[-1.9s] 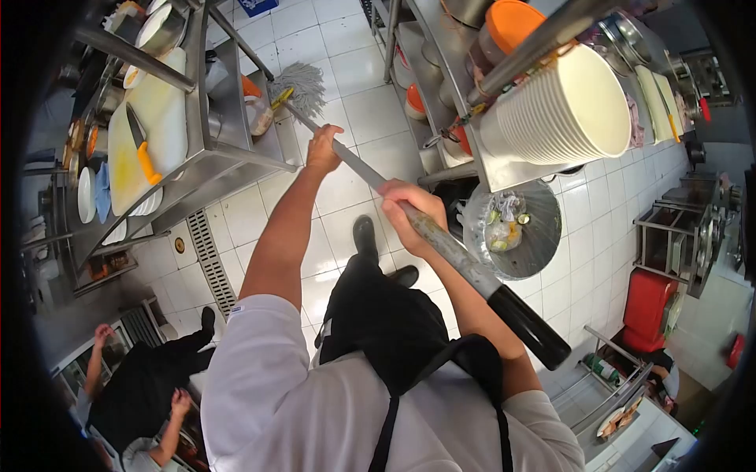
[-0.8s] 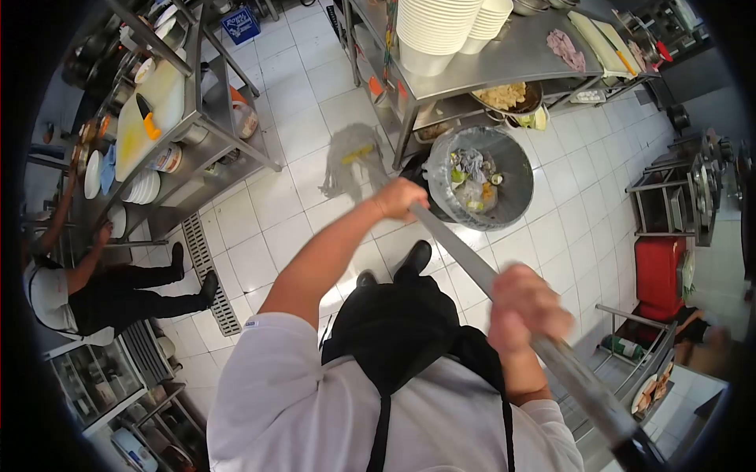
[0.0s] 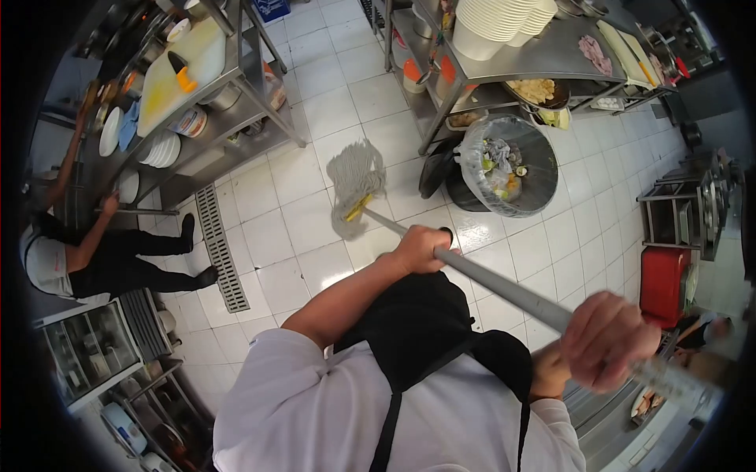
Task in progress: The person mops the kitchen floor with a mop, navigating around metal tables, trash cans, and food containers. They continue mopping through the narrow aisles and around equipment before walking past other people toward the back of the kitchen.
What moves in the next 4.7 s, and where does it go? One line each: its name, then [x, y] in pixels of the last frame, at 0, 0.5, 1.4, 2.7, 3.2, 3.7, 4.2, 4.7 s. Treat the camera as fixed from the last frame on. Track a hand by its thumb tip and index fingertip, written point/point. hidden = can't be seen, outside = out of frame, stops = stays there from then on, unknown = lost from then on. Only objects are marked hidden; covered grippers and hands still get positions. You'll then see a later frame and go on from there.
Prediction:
grey string mop with long handle: [463, 265] [353, 231] [611, 229] [618, 297] [662, 283] [599, 330] [680, 272] [672, 288]
left hand: [456, 255]/[439, 251] [332, 212]/[329, 212] [592, 232]/[576, 238] [573, 288]/[570, 289] [632, 271]/[628, 277] [565, 338]/[557, 340] [649, 267]/[650, 273] [638, 288]/[639, 293]
right hand: [618, 372]/[616, 353] [398, 280]/[405, 276] [732, 246]/[727, 230] [682, 292]/[680, 290] [716, 283]/[720, 274] [639, 321]/[640, 321] [713, 260]/[715, 260] [706, 277]/[707, 274]

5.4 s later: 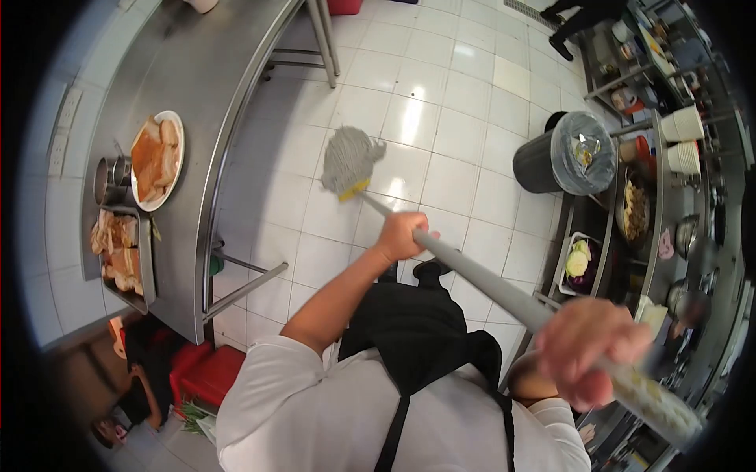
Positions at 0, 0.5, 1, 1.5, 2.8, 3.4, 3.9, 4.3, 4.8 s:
grey string mop with long handle: [442, 250] [356, 172] [331, 207] [450, 391] [433, 383] [348, 340] [438, 350] [517, 444] [532, 358]
left hand: [435, 236]/[417, 234] [363, 156]/[356, 158] [331, 186]/[326, 174] [443, 330]/[426, 335] [429, 332]/[417, 331] [332, 315]/[321, 300] [417, 316]/[408, 315] [514, 409]/[506, 403] [522, 320]/[527, 316]
right hand: [597, 407]/[598, 362] [398, 225]/[422, 238] [344, 267]/[348, 266] outside [535, 460]/[547, 457] [384, 392]/[389, 390] [501, 399]/[506, 399] outside [531, 416]/[534, 419]

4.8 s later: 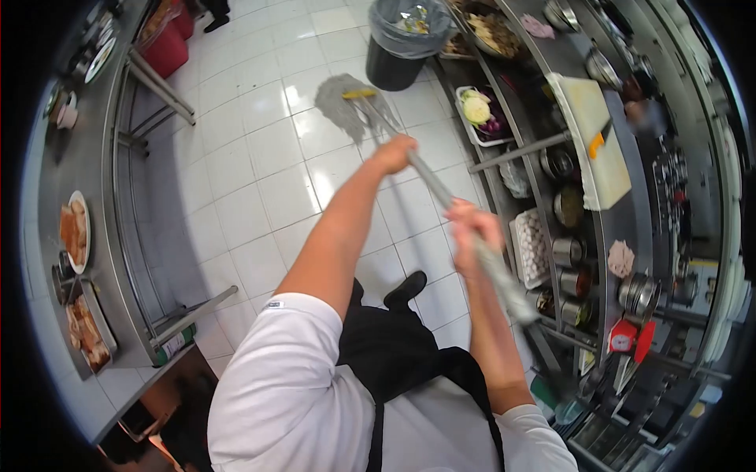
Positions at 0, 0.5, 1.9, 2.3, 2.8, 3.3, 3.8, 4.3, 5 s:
grey string mop with long handle: [425, 173] [473, 245] [570, 278] [591, 310] [517, 216] [584, 281] [580, 299] [471, 235] [591, 303]
left hand: [409, 160]/[411, 154] [436, 225]/[438, 211] [537, 267]/[546, 252] [555, 306]/[548, 296] [495, 193]/[498, 188] [541, 270]/[552, 257] [547, 298]/[540, 293] [425, 206]/[432, 202] [558, 297]/[552, 292]
right hand: [456, 220]/[465, 222] [522, 310]/[524, 306] [599, 319]/[601, 317] [653, 396]/[658, 380] [543, 260]/[546, 260] [630, 339]/[637, 331] [668, 379]/[667, 374] [524, 293]/[526, 295] [682, 312]/[678, 315]

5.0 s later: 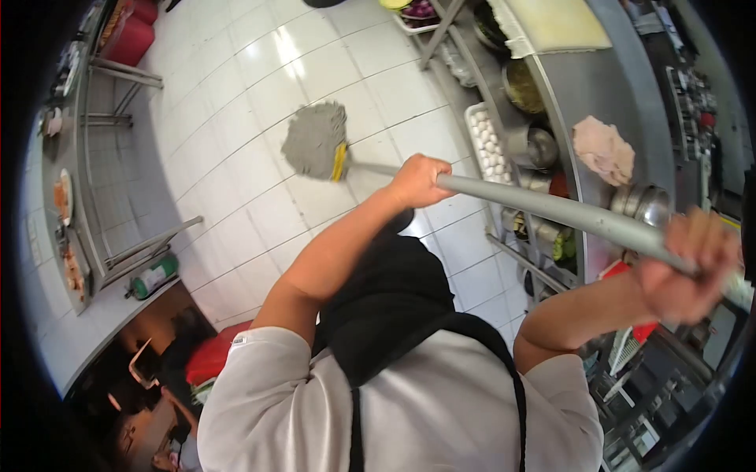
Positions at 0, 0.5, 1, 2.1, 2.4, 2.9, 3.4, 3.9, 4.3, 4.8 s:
grey string mop with long handle: [463, 185] [319, 252] [301, 256] [252, 313] [231, 324] [280, 325] [386, 340] [267, 321] [241, 330] [333, 341]
left hand: [450, 188]/[439, 179] [314, 229]/[309, 233] [291, 243]/[282, 236] [266, 278]/[266, 286] [240, 313]/[229, 312] [288, 306]/[275, 308] [400, 280]/[388, 287] [265, 297]/[263, 298] [256, 314]/[229, 313] [339, 300]/[307, 299]
right hand: [733, 254]/[720, 260] [354, 267]/[357, 270] [323, 277]/[322, 277] [244, 346]/[253, 338] [230, 340]/[230, 340] [289, 352]/[288, 348] [460, 458]/[474, 422] [279, 356]/[283, 354] [258, 357]/[254, 351] [366, 408]/[370, 398]

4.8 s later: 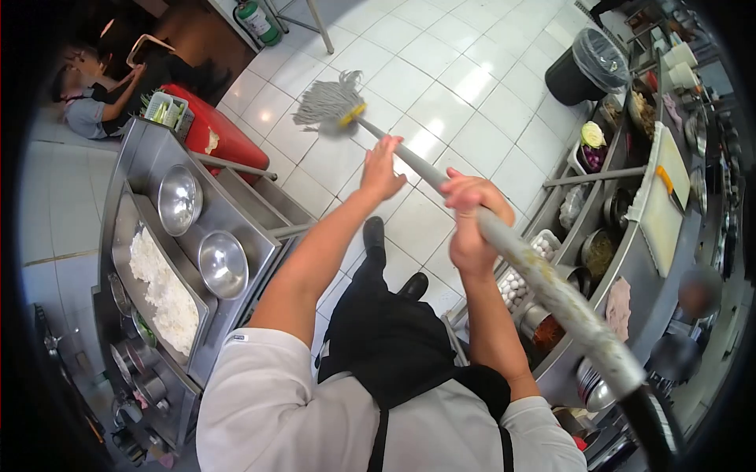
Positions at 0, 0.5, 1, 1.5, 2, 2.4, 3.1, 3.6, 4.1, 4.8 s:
grey string mop with long handle: [416, 163] [534, 293] [394, 281] [363, 316] outside [421, 440] [416, 387] outside outside outside
left hand: [403, 175]/[399, 140] [516, 272]/[508, 266] [396, 255]/[385, 254] [363, 275]/[356, 274] [394, 427]/[396, 420] [424, 390]/[428, 385] [422, 347]/[439, 348] outside [408, 448]/[403, 443] [393, 461]/[390, 458]
right hand: [457, 189]/[451, 198] [643, 375]/[625, 376] [478, 366]/[471, 359] [400, 394]/[394, 396] outside outside [390, 427]/[393, 425] outside outside outside

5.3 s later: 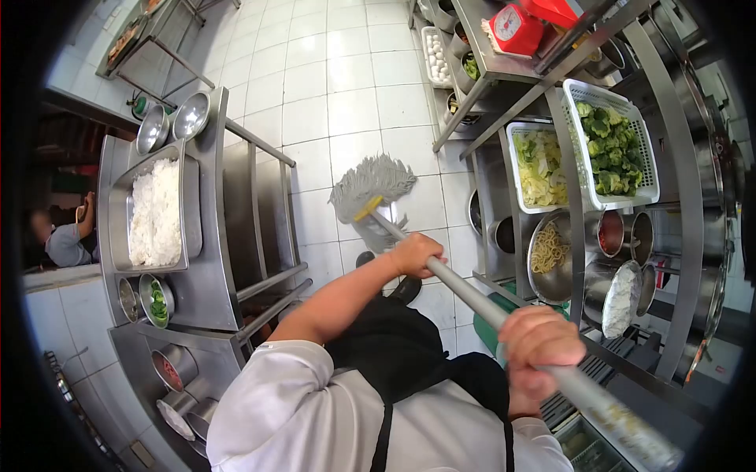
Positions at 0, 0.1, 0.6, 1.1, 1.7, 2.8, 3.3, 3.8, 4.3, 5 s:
grey string mop with long handle: [449, 277] [427, 266] [352, 205] [487, 250] [375, 263] [517, 375] [424, 388] [547, 400] [510, 421] [481, 435]
left hand: [444, 263]/[430, 261] [423, 248]/[410, 246] [345, 192]/[344, 185] [485, 250]/[477, 242] [381, 253]/[373, 257] [510, 353]/[505, 350] [406, 360]/[399, 358] [537, 373]/[528, 374] [496, 397]/[492, 396] [462, 408]/[459, 407]
right hand: [535, 383]/[535, 357] [490, 360]/[493, 345] [376, 253]/[377, 252] [600, 370]/[592, 338] [460, 307]/[470, 303] [584, 415]/[573, 418] [461, 424]/[458, 427] [586, 432]/[578, 435] [553, 451]/[550, 450] [516, 461]/[515, 463]

